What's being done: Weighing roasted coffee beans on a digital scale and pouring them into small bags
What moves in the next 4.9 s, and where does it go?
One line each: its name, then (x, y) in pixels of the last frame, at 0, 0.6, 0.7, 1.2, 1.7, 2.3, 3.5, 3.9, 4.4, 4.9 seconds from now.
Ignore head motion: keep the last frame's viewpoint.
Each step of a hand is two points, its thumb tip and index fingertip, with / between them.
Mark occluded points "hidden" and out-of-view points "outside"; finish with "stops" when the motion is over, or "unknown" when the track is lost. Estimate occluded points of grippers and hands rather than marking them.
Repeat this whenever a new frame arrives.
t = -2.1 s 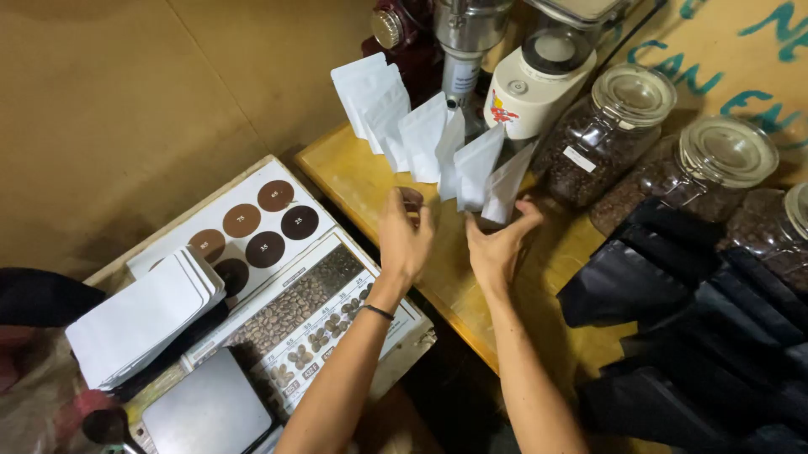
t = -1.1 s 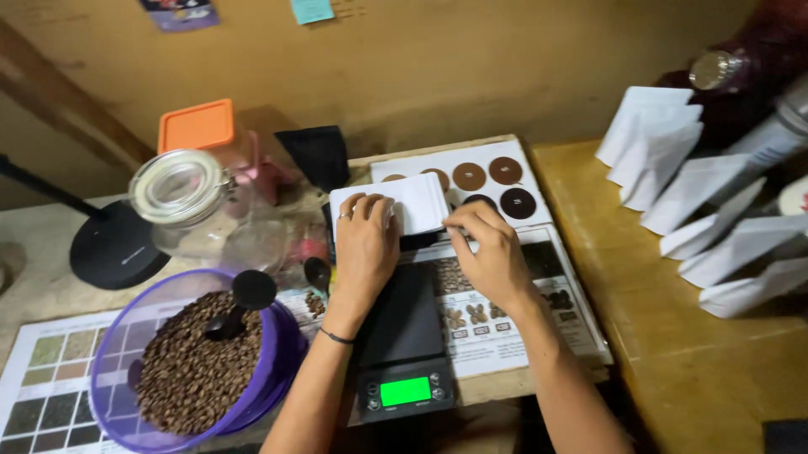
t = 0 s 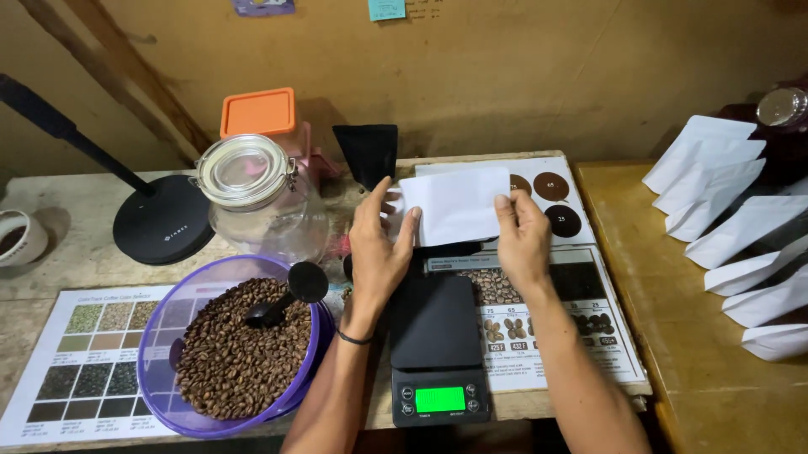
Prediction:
white stand-up pouch: (454, 206) (461, 203) (457, 199) (452, 200) (437, 210) (427, 205) (431, 202) (442, 204) (454, 216) (454, 219)
left hand: (415, 211)/(384, 179) (408, 209)/(411, 214) (406, 208)/(410, 212) (449, 231)/(451, 223) (448, 235)/(446, 223) (437, 234)/(439, 228) (432, 241)/(424, 253) (449, 250)/(440, 262) (401, 211)/(396, 195) (405, 213)/(397, 199)
right hand: (504, 196)/(496, 214) (515, 192)/(515, 203) (514, 197)/(535, 183) (453, 230)/(451, 215) (457, 231)/(453, 220) (441, 245)/(437, 229) (462, 239)/(459, 249) (462, 237)/(470, 250) (480, 243)/(482, 220) (477, 245)/(477, 221)

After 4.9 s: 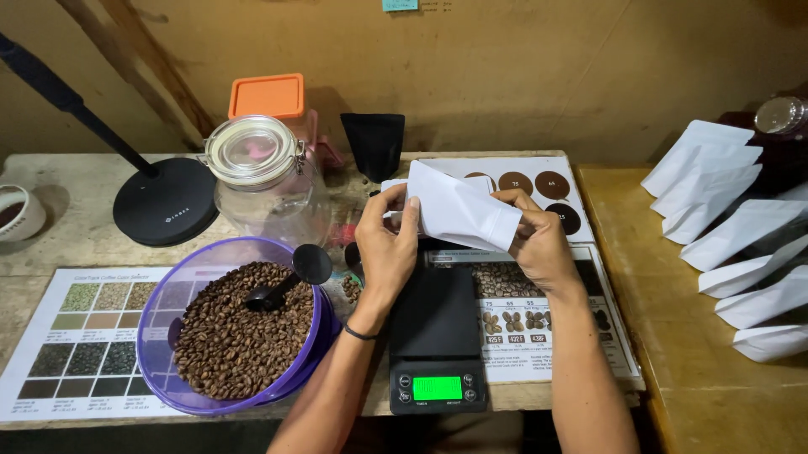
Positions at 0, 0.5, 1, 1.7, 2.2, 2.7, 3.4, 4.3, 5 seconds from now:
white stand-up pouch: (460, 208) (461, 208) (478, 213) (483, 219) (482, 220) (477, 219) (476, 224) (419, 342) (309, 427)
left hand: (411, 201)/(404, 187) (405, 195)/(406, 198) (413, 209)/(421, 209) (424, 213)/(421, 206) (411, 212)/(427, 203) (418, 208)/(420, 220) (410, 205)/(414, 219) (449, 344)/(418, 307) (350, 437)/(285, 394)
right hand: (481, 235)/(481, 212) (485, 234)/(489, 210) (496, 226)/(510, 231) (508, 236)/(518, 220) (507, 233)/(511, 213) (507, 237)/(510, 217) (511, 244)/(516, 224) (437, 348)/(435, 346) (324, 394)/(305, 340)

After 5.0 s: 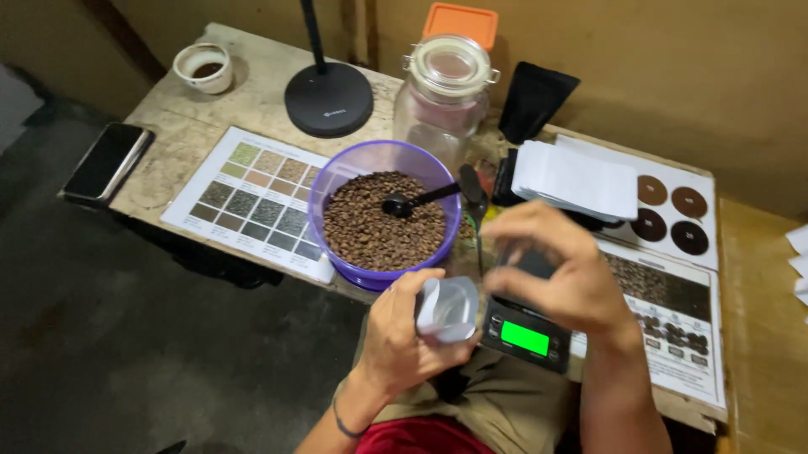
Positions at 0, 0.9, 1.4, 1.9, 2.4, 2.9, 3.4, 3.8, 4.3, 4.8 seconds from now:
white stand-up pouch: (446, 310) (333, 291) (333, 283) (326, 269) (331, 267) (331, 273) (326, 272) (324, 270) (331, 260) (334, 262)
black coffee scoop with tamper end: (434, 195) (379, 194) (409, 211) (433, 183) (383, 228) (388, 243) (414, 216) (425, 203) (432, 189) (385, 244)
left hand: (475, 334)/(437, 276) (365, 313)/(324, 268) (362, 303)/(315, 262) (358, 283)/(303, 251) (361, 282)/(310, 250) (362, 291)/(319, 250) (356, 296)/(313, 255) (357, 291)/(309, 248) (364, 278)/(311, 244) (358, 280)/(316, 241)
right hand: (485, 283)/(484, 233) (370, 193)/(370, 180) (392, 198)/(399, 177) (430, 165)/(444, 143) (366, 212)/(379, 182) (393, 241)/(386, 221) (406, 205)/(402, 185) (417, 186)/(426, 164) (432, 165)/(444, 144) (369, 251)/(364, 237)

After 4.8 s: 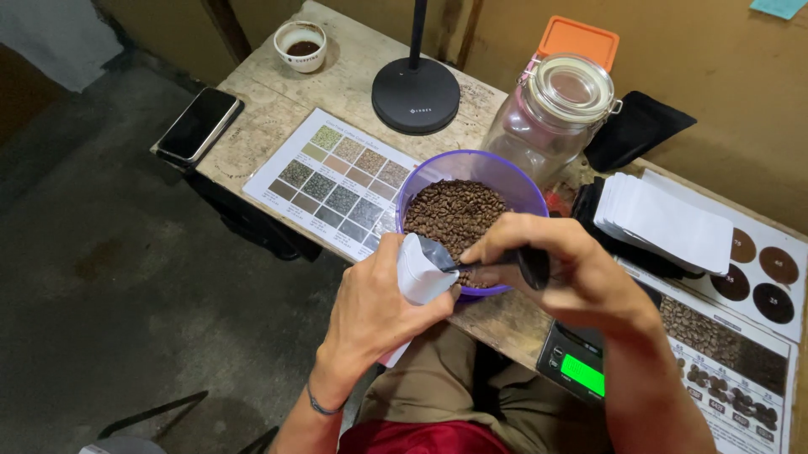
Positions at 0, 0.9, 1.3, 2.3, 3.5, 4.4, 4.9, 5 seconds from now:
white stand-up pouch: (424, 271) (411, 278) (417, 271) (415, 278) (418, 277) (453, 315) (530, 319) (556, 317)
black coffee scoop with tamper end: (482, 264) (472, 236) (517, 206) (508, 214) (480, 276) (506, 220) (517, 219) (517, 219)
left hand: (447, 294)/(409, 246) (444, 299)/(394, 259) (450, 291)/(396, 252) (447, 299)/(397, 261) (450, 296)/(399, 261) (496, 328)/(449, 295) (584, 347)/(518, 298) (612, 356)/(547, 291)
right hand: (486, 276)/(485, 262) (480, 227)/(478, 205) (543, 190)/(554, 176) (513, 217)/(514, 199) (564, 315)/(502, 292) (520, 206)/(531, 173) (552, 369)/(559, 345) (580, 345)/(583, 335)

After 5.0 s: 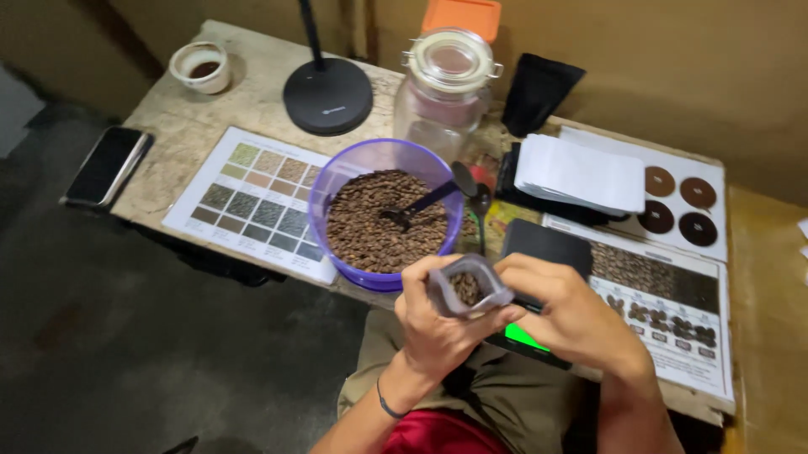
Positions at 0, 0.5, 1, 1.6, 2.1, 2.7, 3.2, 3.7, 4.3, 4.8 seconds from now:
white stand-up pouch: (468, 288) (574, 248) (581, 248) (573, 246) (573, 246) (561, 249) (424, 303) (347, 293) (337, 270) (341, 266)
black coffee scoop with tamper end: (431, 198) (431, 198) (431, 198) (431, 198) (431, 198) (431, 198) (431, 198) (410, 209) (428, 191) (392, 238)
left hand: (514, 314)/(447, 264) (544, 245)/(547, 243) (551, 243)/(556, 243) (507, 242)/(503, 244) (491, 235)/(497, 236) (597, 283)/(558, 208) (466, 324)/(416, 284) (378, 305)/(330, 274) (365, 281)/(311, 253) (370, 277)/(316, 245)
right hand: (489, 310)/(494, 300) (603, 263)/(607, 260) (595, 260)/(599, 252) (616, 272)/(609, 290) (633, 273)/(609, 286) (585, 266)/(585, 269) (495, 228)/(502, 230) (403, 200)/(404, 176) (446, 170)/(453, 159) (408, 234)/(415, 227)

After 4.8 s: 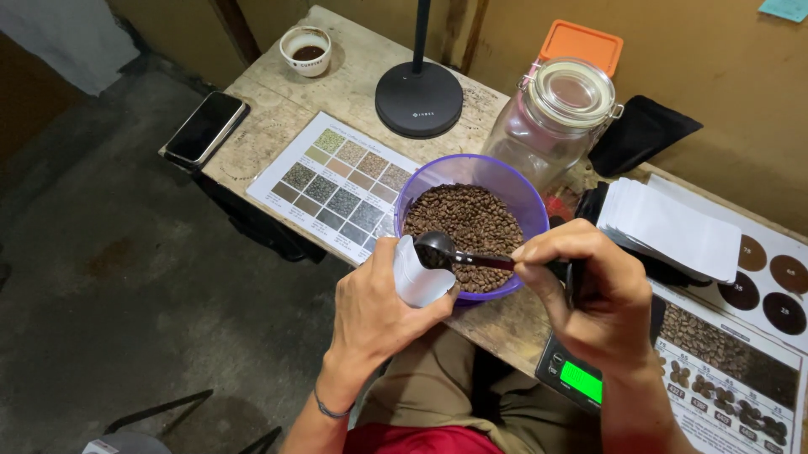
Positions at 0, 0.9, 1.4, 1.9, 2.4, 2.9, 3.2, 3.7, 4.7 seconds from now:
white stand-up pouch: (420, 274) (421, 273) (421, 279) (440, 302) (542, 312) (661, 303) (658, 304) (648, 302) (656, 302)
black coffee scoop with tamper end: (490, 261) (491, 260) (529, 220) (511, 231) (521, 230) stops
left hand: (452, 292)/(404, 249) (455, 292)/(402, 248) (457, 296)/(402, 260) (478, 315)/(435, 283) (586, 338)/(542, 295) (639, 304)/(656, 291) (633, 300)/(641, 299) (588, 285)/(589, 283) (679, 333)/(673, 262)
right hand: (521, 265)/(534, 261) (529, 256)/(539, 254) (564, 208)/(578, 206) (525, 227)/(587, 164) (559, 386)/(570, 358) (674, 328)/(681, 325) (675, 324)/(676, 322) (689, 337)/(686, 343) (690, 325)/(694, 324)

